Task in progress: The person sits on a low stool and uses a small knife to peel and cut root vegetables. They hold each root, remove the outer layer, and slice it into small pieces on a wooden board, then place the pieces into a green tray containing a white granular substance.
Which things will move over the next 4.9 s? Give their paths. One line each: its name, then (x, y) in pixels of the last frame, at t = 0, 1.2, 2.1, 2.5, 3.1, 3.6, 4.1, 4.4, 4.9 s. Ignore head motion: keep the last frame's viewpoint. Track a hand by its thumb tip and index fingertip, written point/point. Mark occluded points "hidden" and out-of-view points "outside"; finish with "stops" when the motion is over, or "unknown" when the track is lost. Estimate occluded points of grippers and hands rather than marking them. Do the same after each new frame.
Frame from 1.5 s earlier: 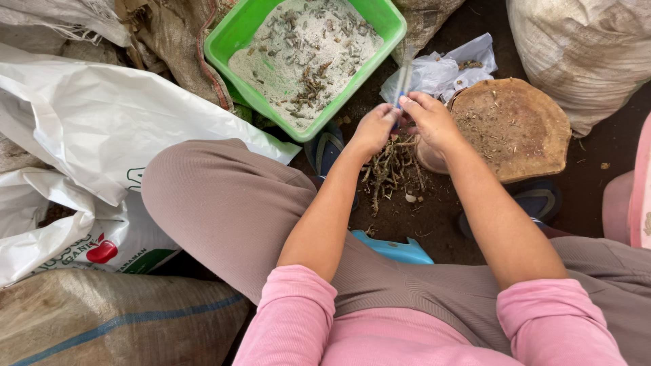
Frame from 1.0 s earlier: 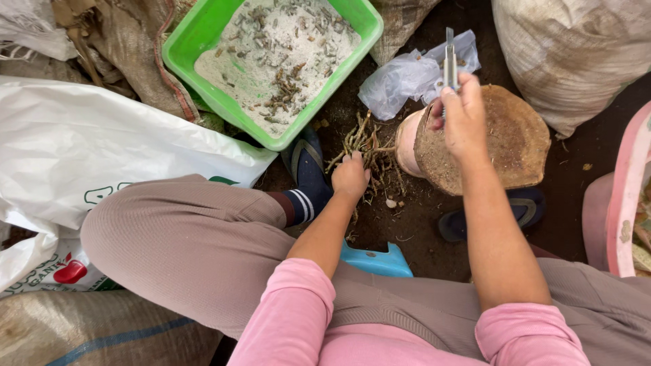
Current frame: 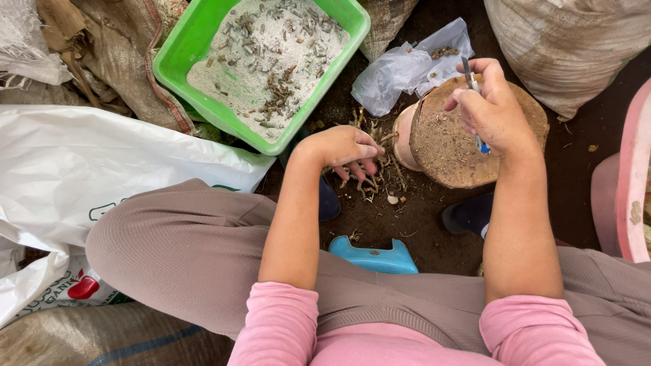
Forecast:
utility knife with blue end: (474, 102) (474, 104) (533, 103) hidden hidden hidden hidden (369, 69) (431, 96)
knobby root stem with yellowish tip: hidden hidden (475, 87) (480, 92) (462, 96) (414, 95) (290, 80) (301, 72) (371, 78)
left hand: (371, 152)/(377, 154) (368, 123)/(358, 117) (477, 101)/(483, 80) (482, 106)/(483, 84) (466, 113)/(450, 101) (423, 107)/(415, 91) (300, 87)/(281, 57) (307, 80)/(286, 40) (375, 97)/(366, 54)
right hand: (459, 94)/(462, 68) (458, 105)/(453, 90) (571, 89)/(535, 43) (534, 103)/(549, 51) (505, 115)/(518, 68) (490, 74)/(494, 62) (315, 6)/(307, 8) (332, 62)/(339, 46) (393, 67)/(401, 65)

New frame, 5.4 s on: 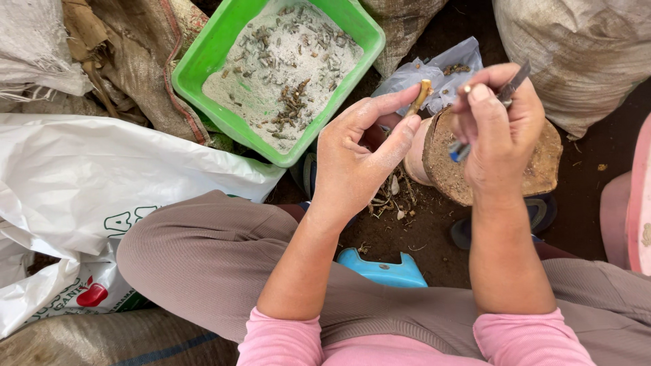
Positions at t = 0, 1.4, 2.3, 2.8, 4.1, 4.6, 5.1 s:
utility knife with blue end: (488, 114) (394, 116) (361, 109) (342, 102) (333, 95) hidden hidden
knobby root stem with yellowish tip: (413, 108) (370, 109) (312, 92) (312, 93) (280, 91) stops
left hand: (416, 123)/(411, 91) (369, 123)/(359, 112) (306, 106)/(297, 96) (308, 108)/(297, 99) (277, 99)/(279, 94) (281, 99)/(273, 94) (283, 99)/(277, 94)
right hand: (477, 87)/(467, 95) (396, 104)/(391, 90) (346, 79)/(327, 60) (344, 102)/(332, 70) (310, 60)/(305, 49) (300, 93)/(288, 51) (304, 96)/(292, 57)

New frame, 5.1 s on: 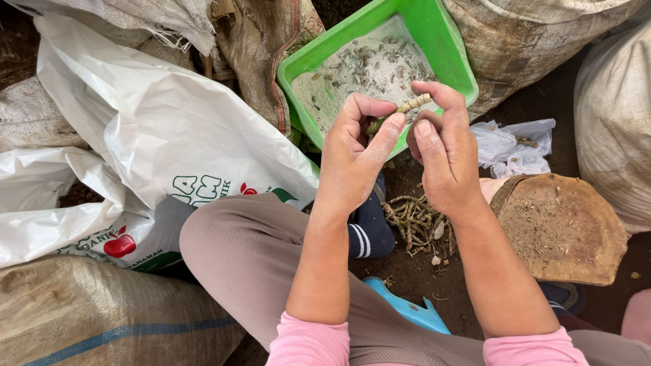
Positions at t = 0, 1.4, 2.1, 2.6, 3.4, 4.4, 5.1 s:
utility knife with blue end: hidden (439, 129) (426, 114) hidden hidden (434, 130) hidden
knobby root stem with yellowish tip: (399, 112) (409, 104) (429, 112) (409, 98) (427, 103) (415, 105) (424, 110)
left hand: (398, 120)/(392, 113) (394, 117)/(392, 106) (410, 126)/(408, 114) (399, 118)/(396, 98) (406, 123)/(408, 108) (410, 125)/(405, 112) (416, 129)/(412, 117)
right hand: (423, 125)/(422, 87) (446, 116)/(434, 71) (436, 115)/(439, 105) (410, 82)/(403, 57) (436, 124)/(433, 92) (444, 135)/(446, 109) (448, 136)/(452, 118)

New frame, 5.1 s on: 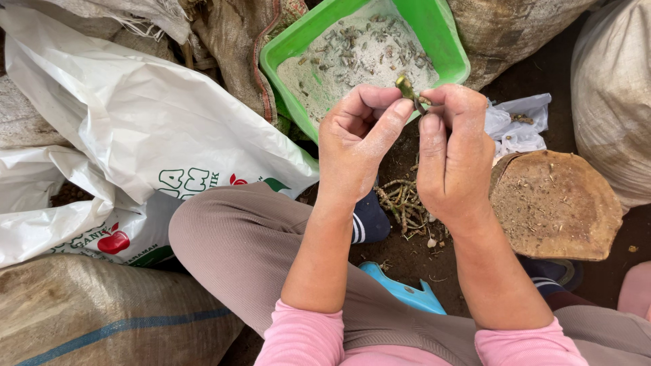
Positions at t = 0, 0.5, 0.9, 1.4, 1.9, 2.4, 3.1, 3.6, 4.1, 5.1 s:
utility knife with blue end: hidden hidden hidden (500, 149) (501, 191) (531, 179) (540, 164) (537, 167) hidden hidden
knobby root stem with yellowish tip: (408, 90) (374, 68) hidden hidden hidden hidden hidden hidden hidden hidden
long curved green-brown root stem: hidden hidden hidden hidden (435, 167) (478, 157) (511, 159) (500, 167) (490, 157) (383, 151)
left hand: (402, 110)/(397, 99) (372, 90)/(364, 71) (394, 187)/(393, 181) (396, 200)/(391, 193) (410, 155)/(418, 155) (473, 165)/(471, 180) (497, 158)/(494, 165) (499, 162)/(496, 167) (486, 150)/(479, 157) (377, 111)/(391, 98)
right hand: (433, 117)/(436, 98) (463, 122)/(463, 107) (488, 138)/(488, 119) (505, 147)/(498, 128) (480, 173)/(461, 172) (518, 154)/(503, 148) (551, 168)/(548, 136) (557, 155)/(543, 136) (517, 166)/(528, 132) (418, 62)/(415, 30)

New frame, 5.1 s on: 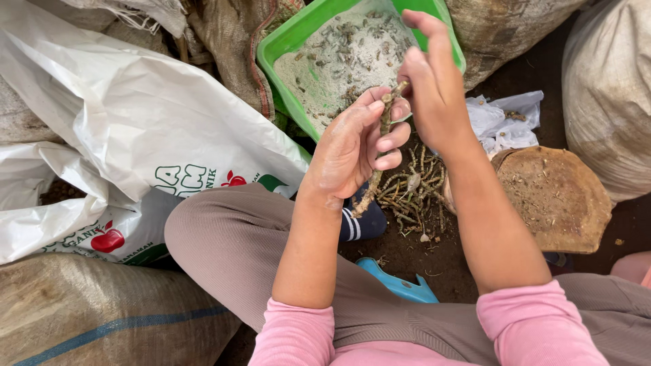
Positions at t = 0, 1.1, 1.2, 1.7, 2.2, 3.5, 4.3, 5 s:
long curved green-brown root stem: (381, 147) (395, 133) (396, 133) (396, 132) (361, 116) (437, 126) (422, 128) (410, 125)
left hand: (376, 107)/(390, 94) (393, 114)/(400, 100) (394, 114)/(400, 102) (399, 115)/(399, 106) (363, 91)/(365, 79) (443, 136)/(424, 136) (430, 138)/(417, 131) (416, 132)/(403, 127)
right hand: (416, 59)/(413, 27) (419, 110)/(424, 77) (418, 112)/(424, 81) (419, 109)/(424, 86) (405, 61)/(392, 58) (465, 137)/(471, 88) (449, 128)/(450, 107) (440, 120)/(436, 103)

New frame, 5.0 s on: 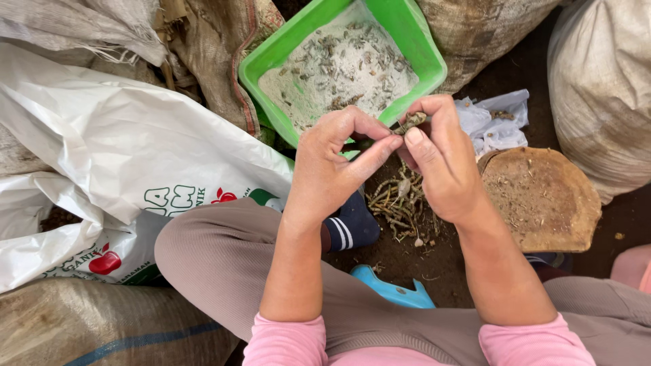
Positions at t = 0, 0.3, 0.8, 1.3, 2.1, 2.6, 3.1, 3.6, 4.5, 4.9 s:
utility knife with blue end: hidden (437, 141) (453, 128) (472, 114) (448, 127) (431, 87) hidden hidden hidden (420, 113)
long curved green-brown root stem: (387, 136) (369, 133) (354, 130) (414, 116) (423, 126) (384, 124) (376, 113) (382, 116) (364, 140) (366, 114)
left hand: (393, 143)/(380, 138) (381, 132)/(372, 124) (354, 114)/(352, 96) (412, 127)/(405, 113) (422, 137)/(414, 127) (390, 127)/(386, 117) (372, 119)/(365, 115) (376, 122)/(370, 120) (365, 127)/(368, 118) (375, 123)/(366, 103)
right hand: (416, 130)/(412, 113) (450, 102)/(434, 105) (397, 68)/(387, 43) (455, 103)/(442, 80) (453, 127)/(459, 106) (438, 69)/(435, 58) (419, 105)/(406, 63) (406, 121)/(404, 84) (393, 62)/(388, 59) (433, 80)/(404, 48)

